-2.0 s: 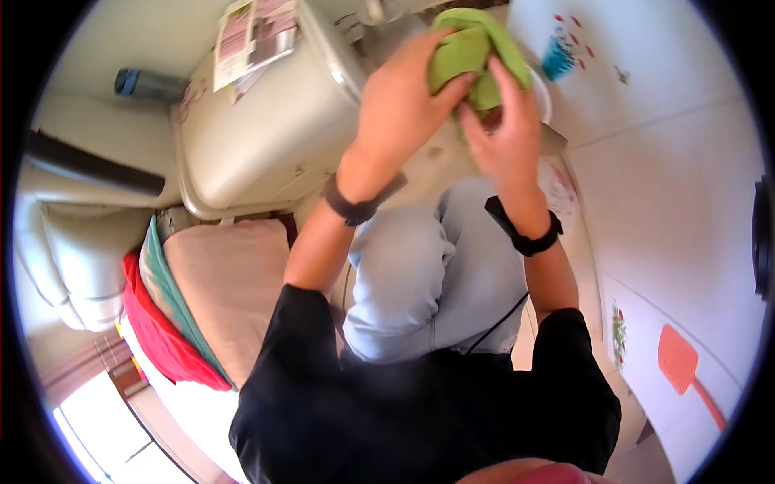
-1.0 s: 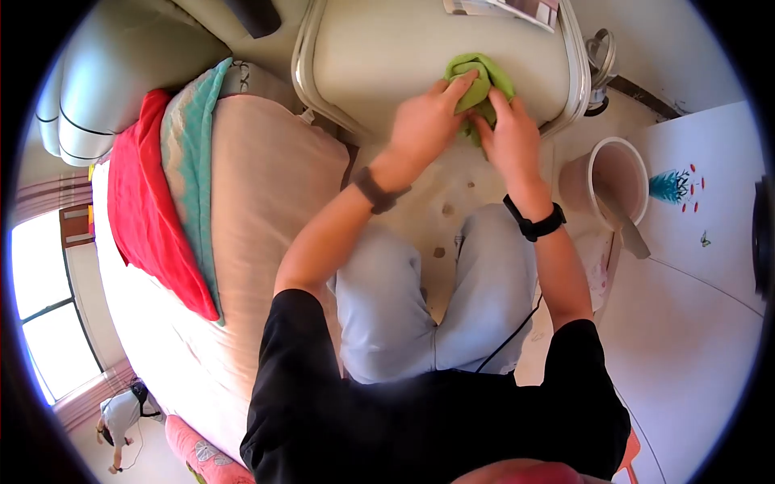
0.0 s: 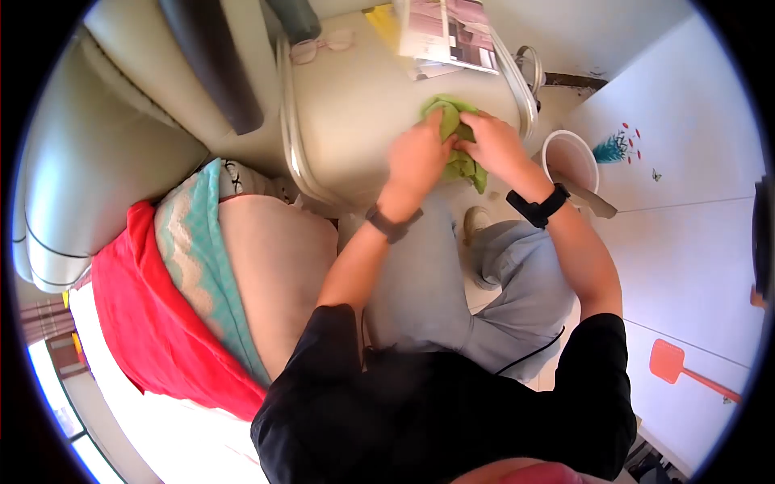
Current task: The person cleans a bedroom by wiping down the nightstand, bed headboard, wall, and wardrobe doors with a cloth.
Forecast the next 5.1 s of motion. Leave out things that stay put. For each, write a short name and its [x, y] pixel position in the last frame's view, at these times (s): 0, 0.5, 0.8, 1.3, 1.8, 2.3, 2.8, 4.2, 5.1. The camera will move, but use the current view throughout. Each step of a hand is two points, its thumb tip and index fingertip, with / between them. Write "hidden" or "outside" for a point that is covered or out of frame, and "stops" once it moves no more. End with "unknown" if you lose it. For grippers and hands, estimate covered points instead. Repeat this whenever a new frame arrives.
green cloth: [451, 121] [445, 143] [437, 115] [518, 142] [514, 131] [513, 166] [487, 163] [425, 185] [361, 207]
left hand: [453, 139]/[439, 122] [446, 161]/[431, 135] [436, 121]/[427, 93] [505, 156]/[518, 134] [508, 153]/[515, 123] [503, 179]/[515, 164] [474, 179]/[488, 157] [419, 199]/[417, 183] [363, 216]/[355, 209]
right hand: [454, 143]/[458, 121] [453, 166]/[454, 142] [441, 139]/[445, 117] [504, 160]/[518, 146] [507, 154]/[525, 135] [503, 178]/[512, 166] [485, 169]/[489, 160] [428, 195]/[430, 182] [372, 223]/[365, 207]

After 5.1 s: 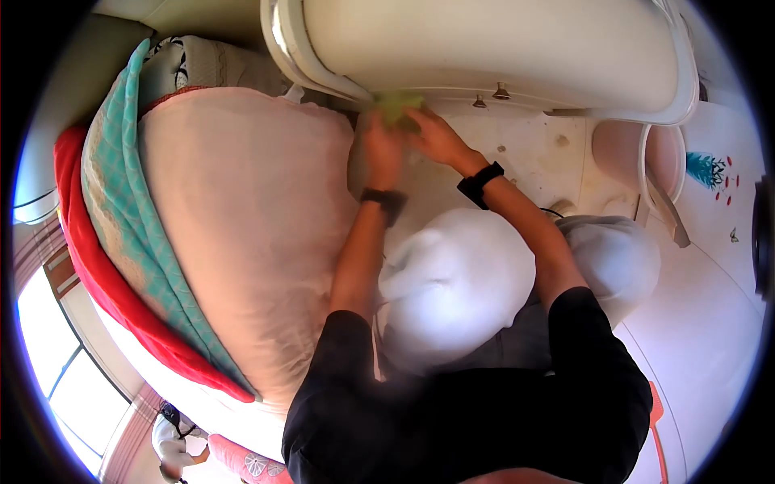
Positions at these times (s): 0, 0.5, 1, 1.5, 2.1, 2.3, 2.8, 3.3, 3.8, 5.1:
green cloth: [395, 108] [493, 118] [647, 125] outside [627, 23] outside [587, 13] hidden hidden hidden
left hand: [394, 121]/[386, 108] [484, 128]/[484, 112] [611, 137]/[638, 111] [393, 40]/outside [626, 64]/outside [572, 64]/outside [589, 58]/[553, 2] unknown
right hand: [407, 134]/[402, 109] [487, 137]/[494, 119] [615, 136]/[643, 124] [422, 43]/outside [626, 70]/[631, 28] [574, 61]/[574, 25] [615, 73]/[612, 29] unknown

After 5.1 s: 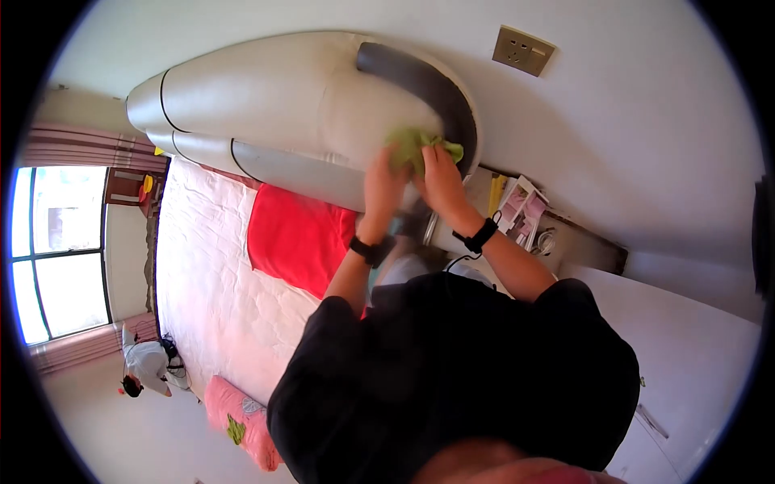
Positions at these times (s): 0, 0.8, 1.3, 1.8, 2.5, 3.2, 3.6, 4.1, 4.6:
green cloth: [414, 148] [629, 51] [576, 33] [628, 83] [611, 54] [344, 123] [300, 103] [298, 111] [382, 132]
left hand: [406, 166]/[395, 142] [617, 77]/[623, 39] [560, 42]/[565, 12] [614, 94]/[631, 74] [595, 65]/[601, 35] [332, 143]/[322, 123] [294, 119]/[285, 103] [286, 127]/[282, 108] [368, 146]/[365, 119]
right hand: [415, 174]/[420, 152] [613, 76]/[637, 58] [571, 54]/[582, 35] [608, 100]/[625, 93] [602, 69]/[620, 53] [339, 147]/[340, 129] [302, 123]/[302, 108] [298, 130]/[297, 117] [372, 153]/[383, 141]

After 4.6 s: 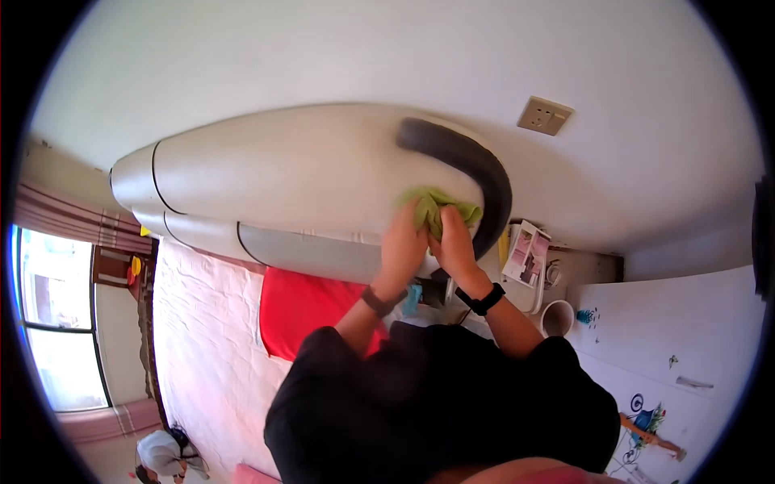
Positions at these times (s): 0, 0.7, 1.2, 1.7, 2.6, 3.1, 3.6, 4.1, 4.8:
green cloth: [434, 208] [444, 253] [353, 251] [302, 264] [361, 248] [357, 252] [470, 255] [482, 255] [499, 219]
left hand: [422, 223]/[417, 197] [436, 269]/[428, 250] [347, 262]/[339, 255] [303, 272]/[296, 267] [344, 255]/[345, 240] [351, 260]/[345, 250] [457, 271]/[461, 241] [467, 266]/[474, 247] [489, 233]/[492, 211]
right hand: [426, 230]/[435, 217] [444, 266]/[447, 251] [357, 265]/[355, 255] [310, 270]/[306, 267] [358, 265]/[361, 249] [358, 269]/[357, 255] [468, 280]/[478, 252] [468, 269]/[484, 254] [487, 236]/[501, 218]

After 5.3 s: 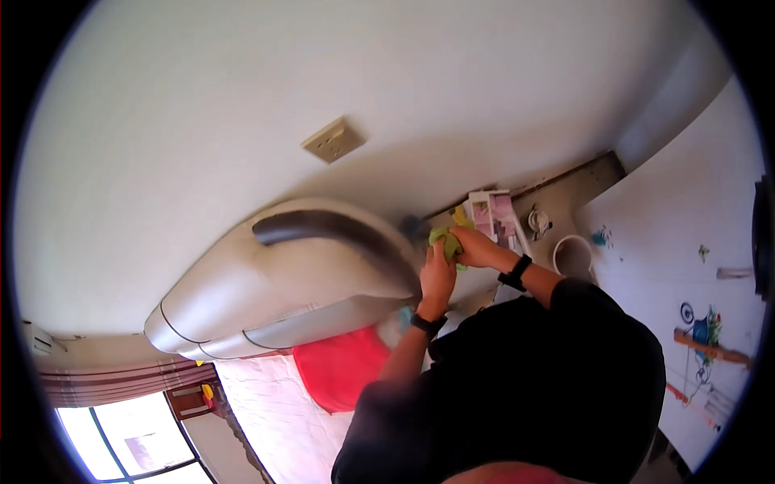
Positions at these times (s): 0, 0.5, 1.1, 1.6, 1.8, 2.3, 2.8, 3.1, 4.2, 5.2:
green cloth: [448, 240] [523, 80] outside [518, 70] [477, 63] [472, 65] [561, 51] [549, 69] [484, 225] [667, 330]
left hand: [452, 258]/[441, 238] [524, 128]/[520, 85] [485, 30]/outside [504, 95]/[507, 69] [463, 94]/[460, 62] [464, 92]/[451, 65] [554, 72]/[553, 48] [535, 87]/[537, 68] [478, 233]/[474, 212] [659, 320]/[668, 303]
right hand: [450, 254]/[444, 236] [535, 109]/[532, 74] [495, 24]/outside [513, 84]/[515, 63] [483, 80]/[478, 58] [466, 87]/[470, 63] [554, 63]/[557, 49] [540, 79]/[544, 64] [493, 238]/[494, 220] [669, 339]/[681, 332]

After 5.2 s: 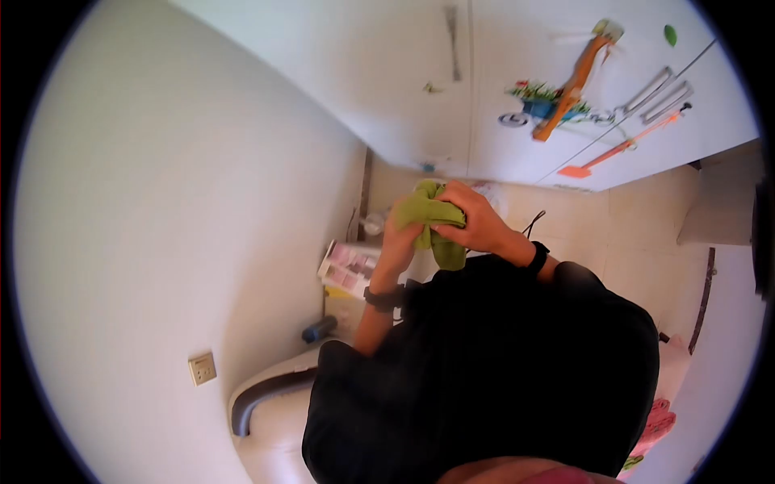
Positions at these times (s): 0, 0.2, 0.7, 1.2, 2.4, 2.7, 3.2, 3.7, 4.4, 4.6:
green cloth: [434, 218] [491, 130] [521, 34] [535, 14] [459, 52] [450, 48] [441, 42] [450, 87] outside [506, 1]
left hand: [421, 221]/[417, 195] [485, 147]/[469, 112] [515, 47]/[520, 21] [531, 26]/outside [450, 66]/[450, 39] [439, 58]/[433, 29] [440, 58]/[426, 26] [452, 100]/[440, 72] [531, 23]/outside [501, 31]/outside
right hand: [437, 226]/[437, 205] [510, 151]/[504, 119] [524, 66]/[530, 30] [526, 46]/[543, 6] [462, 67]/[468, 38] [455, 68]/[458, 39] [453, 65]/[450, 35] [461, 105]/[459, 82] [533, 17]/outside [496, 18]/outside

